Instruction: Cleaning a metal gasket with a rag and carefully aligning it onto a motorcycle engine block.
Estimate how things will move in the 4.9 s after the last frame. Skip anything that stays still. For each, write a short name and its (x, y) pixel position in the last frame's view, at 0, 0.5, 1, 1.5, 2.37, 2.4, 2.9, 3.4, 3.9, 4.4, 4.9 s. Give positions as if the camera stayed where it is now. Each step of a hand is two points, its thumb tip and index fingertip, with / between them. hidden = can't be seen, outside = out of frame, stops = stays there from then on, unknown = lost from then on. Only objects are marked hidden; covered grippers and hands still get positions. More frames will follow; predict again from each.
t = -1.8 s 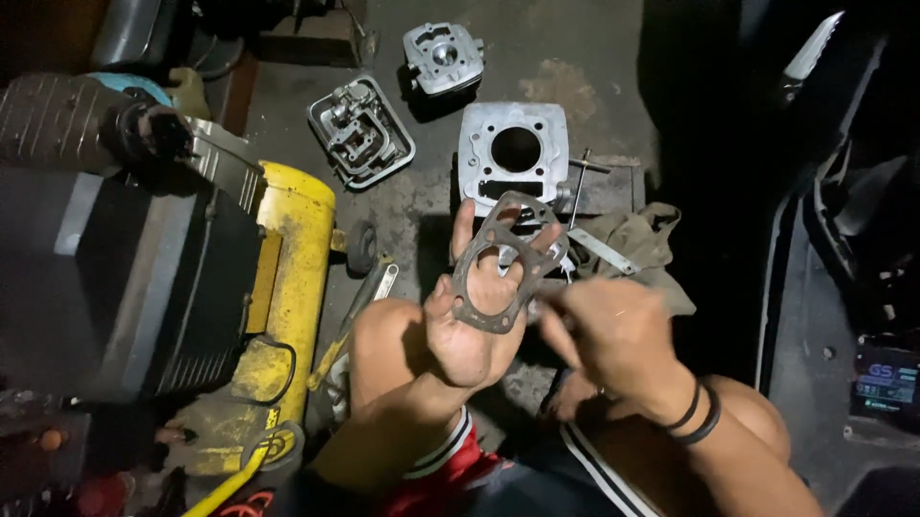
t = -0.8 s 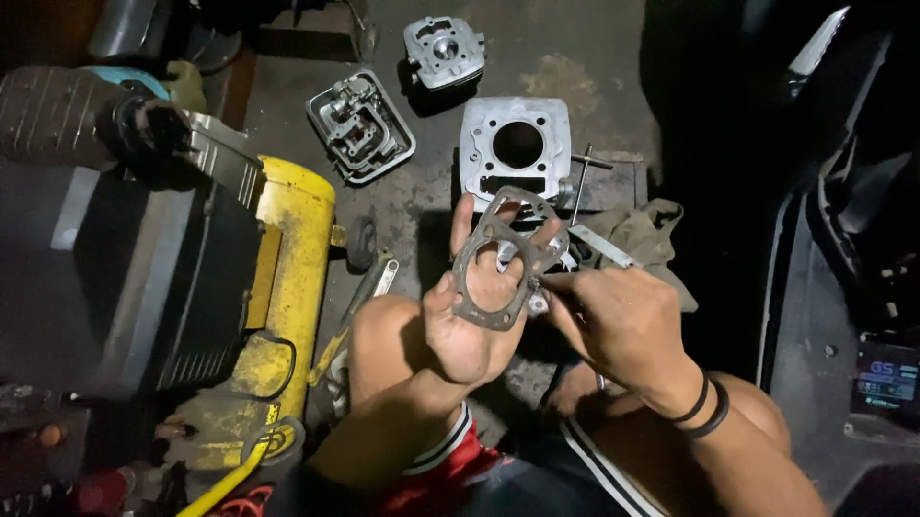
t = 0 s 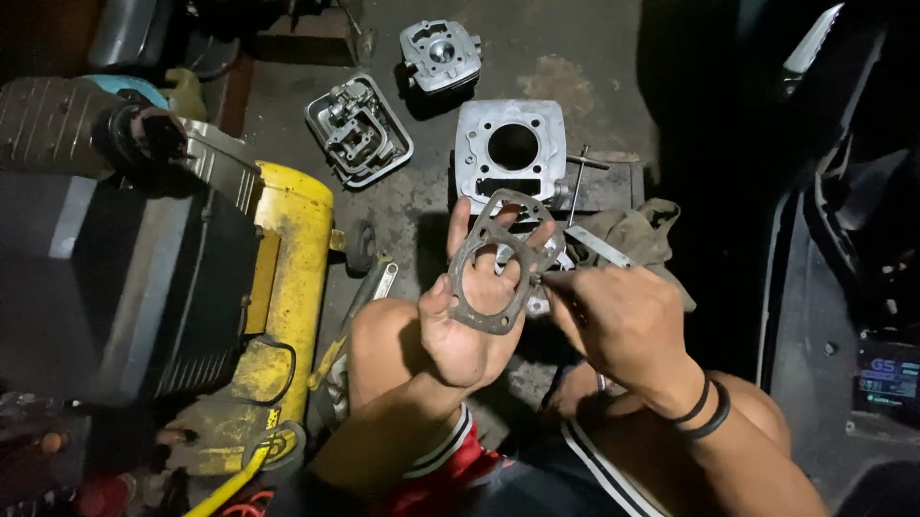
metal cylinder head gasket: (499, 261) (498, 262) (497, 262) (495, 264) (497, 261) (497, 262) (492, 261) (482, 262) stops
small dark abrasive scrap: (545, 281) (554, 279) (548, 276) (548, 279) (527, 305) (519, 319) (519, 319) (513, 315) stops
left hand: (449, 289)/(468, 203) (445, 289)/(465, 204) (444, 289)/(464, 203) (441, 295)/(465, 205) (446, 297)/(466, 204) (446, 297)/(465, 203) (452, 310)/(455, 203) (451, 327)/(440, 207) (461, 339)/(435, 210) (463, 342)/(434, 212) (462, 340)/(442, 209)
right hand: (557, 294)/(558, 280) (559, 289)/(567, 281) (564, 284)/(570, 273) (557, 294)/(558, 280) (530, 322)/(533, 312) (521, 333)/(524, 326) (518, 331)/(525, 327) (508, 334)/(514, 323) (509, 330)/(516, 324) (511, 331)/(513, 324) (512, 323)/(516, 319)

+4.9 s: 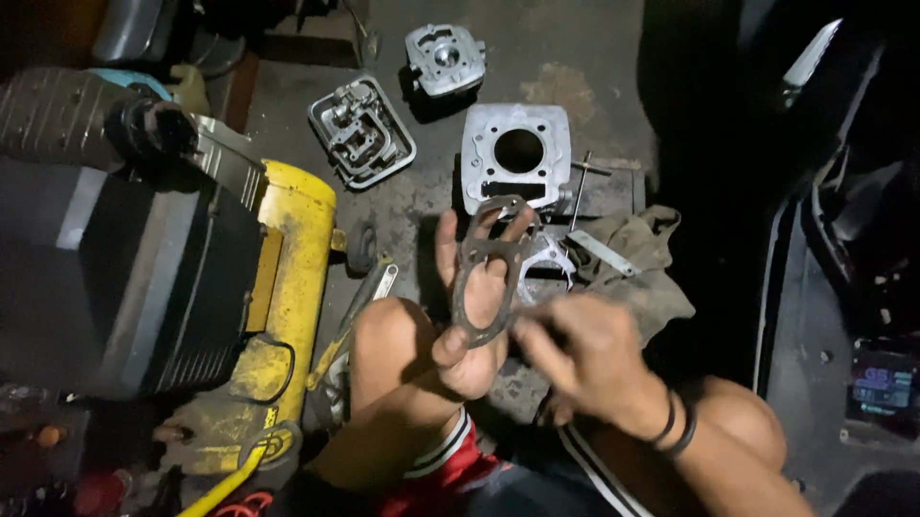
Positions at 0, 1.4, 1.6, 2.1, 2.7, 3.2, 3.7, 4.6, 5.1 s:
metal cylinder head gasket: (490, 269) (497, 261) (499, 259) (503, 262) (504, 264) (506, 263) (506, 266) (552, 236) (547, 237)
small dark abrasive scrap: (520, 314) (511, 328) (524, 320) (532, 315) (520, 324) (527, 324) (654, 246) (585, 302) (588, 298)
left hand: (472, 341)/(454, 212) (447, 312)/(455, 199) (449, 304)/(460, 196) (454, 303)/(467, 198) (455, 303)/(466, 197) (457, 298)/(470, 196) (443, 288)/(455, 196) (485, 278)/(486, 216) (527, 287)/(549, 278)
right hand: (519, 327)/(523, 323) (518, 340)/(522, 331) (524, 330)/(527, 324) (532, 327)/(534, 321) (532, 333)/(538, 328) (535, 334)/(539, 325) (662, 253)/(675, 231) (584, 296)/(577, 304) (596, 298)/(586, 291)

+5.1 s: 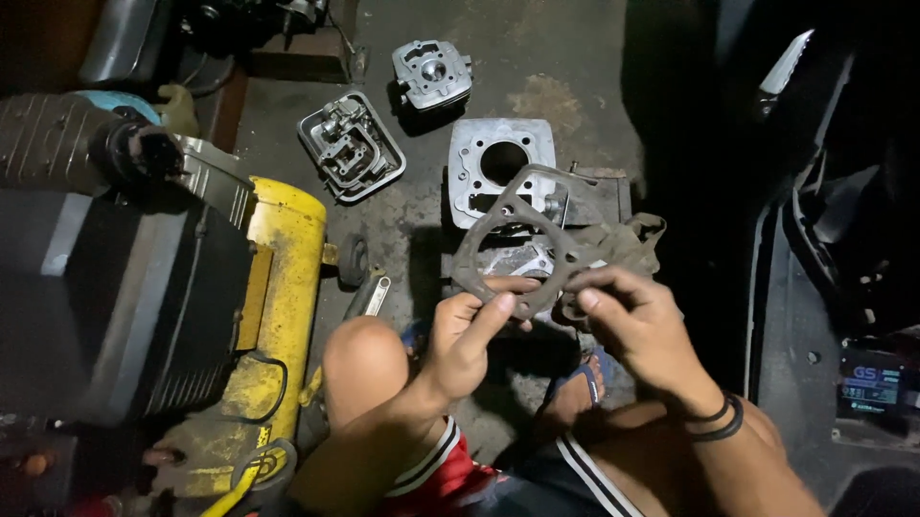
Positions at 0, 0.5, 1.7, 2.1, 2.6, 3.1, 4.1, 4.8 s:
metal cylinder head gasket: (532, 244) (552, 259) (545, 282) (501, 266) (498, 327) (495, 326) (463, 317) (472, 323)
small dark abrasive scrap: (575, 303) (632, 299) (631, 312) (608, 296) (607, 315) (591, 325) (541, 334) (517, 349)
left hand: (513, 295)/(535, 285) (515, 304)/(539, 301) (508, 314)/(531, 313) (464, 289)/(464, 256) (468, 330)/(461, 298) (463, 326)/(458, 298) (431, 315)/(423, 296) (449, 324)/(428, 291)
right hand: (583, 303)/(573, 296) (636, 270)/(623, 290) (625, 292)/(615, 301) (615, 313)/(614, 296) (620, 321)/(623, 306) (614, 332)/(623, 319) (556, 337)/(565, 329) (524, 359)/(546, 362)

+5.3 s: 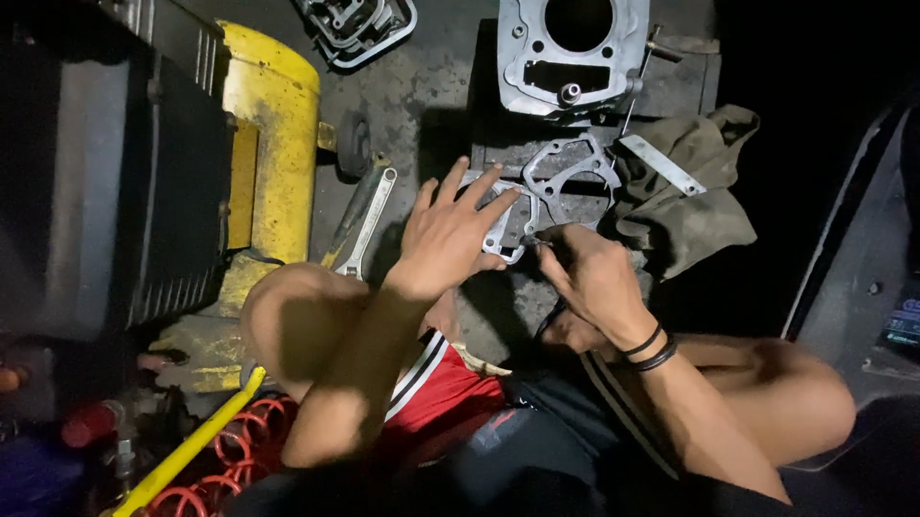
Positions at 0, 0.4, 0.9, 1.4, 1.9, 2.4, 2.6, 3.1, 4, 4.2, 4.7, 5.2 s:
small dark abrasive scrap: (536, 241) (532, 248) (523, 264) (532, 249) (537, 240) (539, 248) stops
right hand: (542, 252)/(549, 245) (530, 254)/(555, 267) (525, 273)/(547, 279) (531, 260)/(557, 267) (535, 249)/(558, 263) (539, 257)/(551, 262) (537, 253)/(563, 262) (533, 258)/(557, 268) (532, 259)/(560, 270) (541, 251)/(567, 266) (540, 259)/(562, 267) (543, 259)/(567, 267)

